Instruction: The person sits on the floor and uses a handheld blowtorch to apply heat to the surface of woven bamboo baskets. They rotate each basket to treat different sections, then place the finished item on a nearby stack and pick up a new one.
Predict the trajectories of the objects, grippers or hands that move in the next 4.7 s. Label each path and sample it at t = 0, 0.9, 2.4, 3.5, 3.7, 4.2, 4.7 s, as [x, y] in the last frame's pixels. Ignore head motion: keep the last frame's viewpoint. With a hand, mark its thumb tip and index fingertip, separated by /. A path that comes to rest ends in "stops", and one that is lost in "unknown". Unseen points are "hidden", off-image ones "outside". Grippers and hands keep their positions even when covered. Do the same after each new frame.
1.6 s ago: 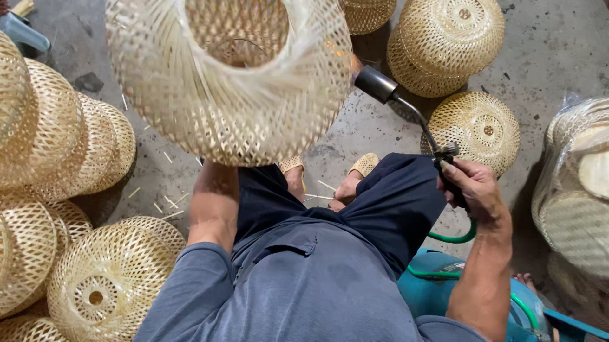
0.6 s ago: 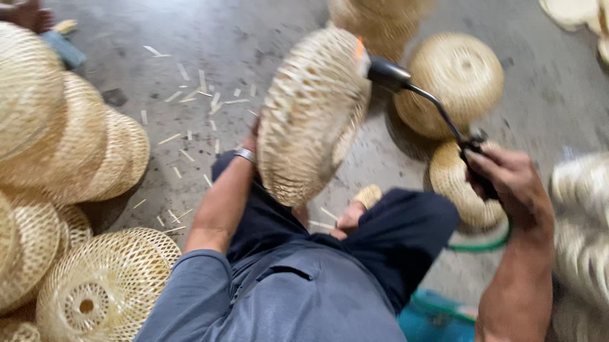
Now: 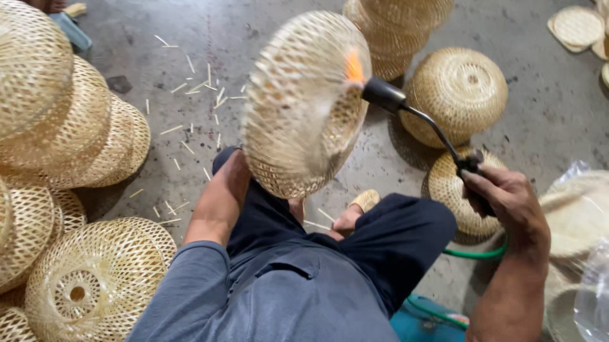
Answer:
round woven bamboo basket: [306, 105] [286, 95] [305, 86] [278, 75] [266, 71] [255, 77] [272, 94]
handheld gas blowtorch: [441, 135] [449, 127] [421, 130] [415, 151] [410, 164] [418, 163] [452, 125]
left hand: [276, 96]/[298, 102] [260, 92]/[282, 90] [262, 79]/[282, 73] [244, 86]/[260, 79] [241, 85]/[259, 75] [239, 86]/[256, 76] [243, 89]/[260, 81]
right hand: [472, 172]/[467, 184] [463, 154]/[459, 168] [454, 170]/[453, 177] [441, 191]/[444, 202] [441, 194]/[444, 207] [449, 192]/[450, 204] [474, 161]/[470, 174]

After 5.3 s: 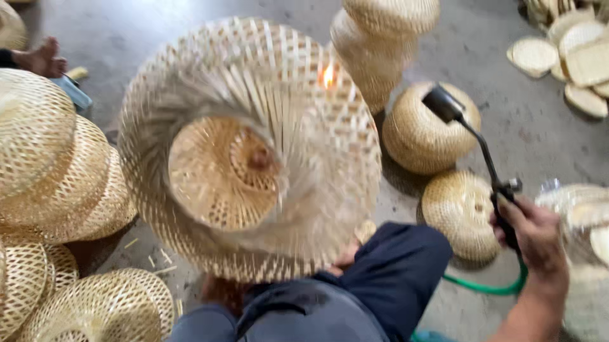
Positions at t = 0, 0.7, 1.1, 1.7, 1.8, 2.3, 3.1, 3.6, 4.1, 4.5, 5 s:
round woven bamboo basket: [249, 150] [261, 147] [248, 140] [275, 138] [272, 137] [283, 143] [267, 155] [281, 180] [308, 200] [428, 188] [428, 188]
handheld gas blowtorch: [485, 157] [521, 160] [493, 177] [404, 167] [398, 192] [408, 175] [493, 198] [416, 160] [418, 173] [427, 198] [525, 217]
left hand: [247, 121]/[263, 114] [249, 136]/[264, 129] [244, 140]/[260, 132] [245, 141]/[259, 131] [245, 141]/[260, 131] [257, 140]/[270, 131] [246, 166]/[259, 152] [254, 170]/[268, 154] [264, 185]/[278, 169] [329, 224]/[324, 203] [327, 239]/[319, 229]
right hand: [505, 206]/[495, 206] [529, 213]/[520, 214] [511, 223]/[502, 220] [440, 217]/[433, 210] [437, 228]/[433, 222] [436, 220]/[429, 213] [498, 241]/[493, 241] [416, 195]/[413, 202] [417, 197]/[412, 206] [421, 208]/[420, 215] [515, 221]/[502, 224]

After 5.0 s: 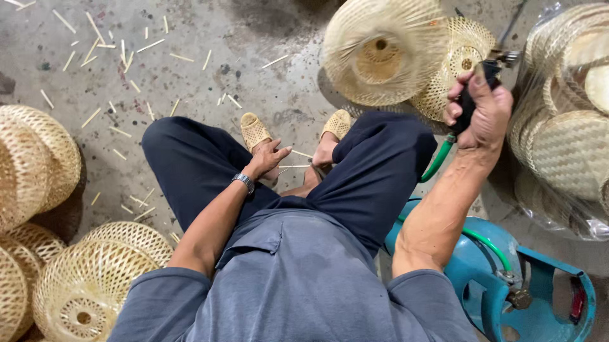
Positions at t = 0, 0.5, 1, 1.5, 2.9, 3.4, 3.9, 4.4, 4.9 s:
round woven bamboo basket: [385, 49] [385, 49] [385, 49] [386, 35] [185, 40] [198, 49] [214, 38] [216, 53] [222, 62]
handheld gas blowtorch: [493, 62] [510, 44] [516, 38] [516, 30] [325, 85] [331, 92] [331, 90] [335, 87] [357, 77]
left hand: [290, 149]/[280, 139] [338, 114]/[331, 106] [368, 64]/[368, 74] [369, 44]/[370, 50] outside [198, 0]/outside [205, 6]/[224, 10] [241, 20]/[245, 25] [276, 50]/[264, 38]
right hand: [480, 72]/[466, 79] [488, 51]/[479, 67] [485, 48]/[476, 63] [483, 47]/[475, 61] [338, 126]/[347, 123] [341, 133]/[350, 137] [342, 128]/[350, 131] [350, 126]/[357, 131] [374, 124]/[376, 132]

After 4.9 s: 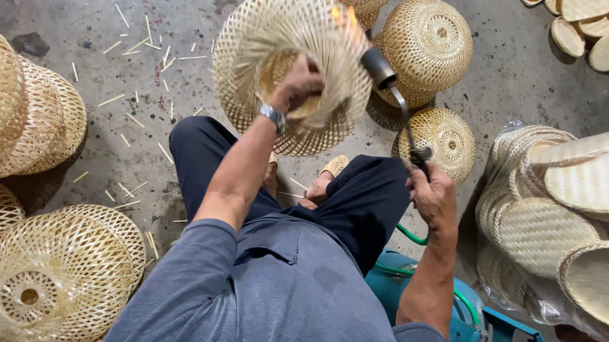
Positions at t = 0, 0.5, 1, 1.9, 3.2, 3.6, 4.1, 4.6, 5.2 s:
round woven bamboo basket: [291, 74] [292, 79] [282, 63] [303, 64] [276, 74] [255, 53] [243, 56] [223, 45] [198, 47]
handheld gas blowtorch: [405, 119] [395, 121] [381, 120] [358, 92] [435, 121] [400, 139] [397, 123] [376, 136] [392, 123]
left hand: [327, 79]/[318, 66] [331, 114]/[325, 102] [304, 108]/[305, 103] [303, 122]/[303, 119] [215, 82]/[238, 72] [204, 85]/[228, 68] [206, 90]/[224, 77] [207, 67]/[224, 51] [188, 70]/[206, 54]
right hand: [412, 162]/[410, 171] [405, 163]/[408, 167] [389, 153]/[396, 159] [364, 134]/[372, 138] [450, 157]/[439, 160] [422, 174]/[416, 180] [414, 155]/[411, 168] [398, 173]/[394, 184] [411, 156]/[406, 167]

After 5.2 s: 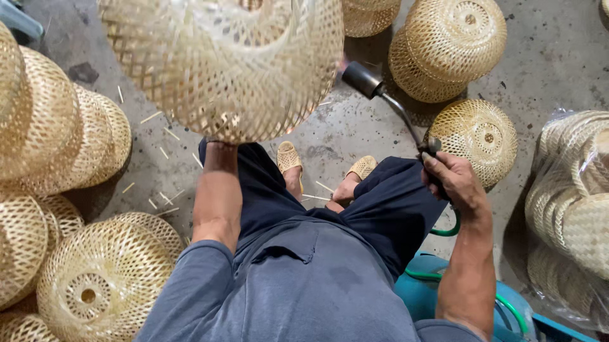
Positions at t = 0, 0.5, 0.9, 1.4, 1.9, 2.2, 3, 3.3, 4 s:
round woven bamboo basket: [222, 55] [235, 62] [265, 40] [254, 31] [247, 48] [284, 53] [301, 50] [286, 48] [269, 52]
handheld gas blowtorch: [408, 123] [430, 106] [502, 92] [495, 95] [461, 95] [476, 82] [424, 92] [398, 119] [411, 100]
left hand: [213, 76]/[229, 61] [204, 72]/[222, 58] [221, 54]/[239, 38] [226, 55]/[244, 40] [195, 56]/[217, 41] [207, 60]/[229, 48] [240, 50]/[256, 34] [229, 41]/[253, 27] [210, 61]/[236, 52]
right hand: [428, 157]/[422, 169] [448, 143]/[436, 146] [501, 135]/[486, 133] [498, 149]/[483, 145] [481, 133]/[467, 141] [499, 118]/[479, 124] [455, 140]/[448, 150] [436, 156]/[438, 169] [439, 133]/[439, 150]

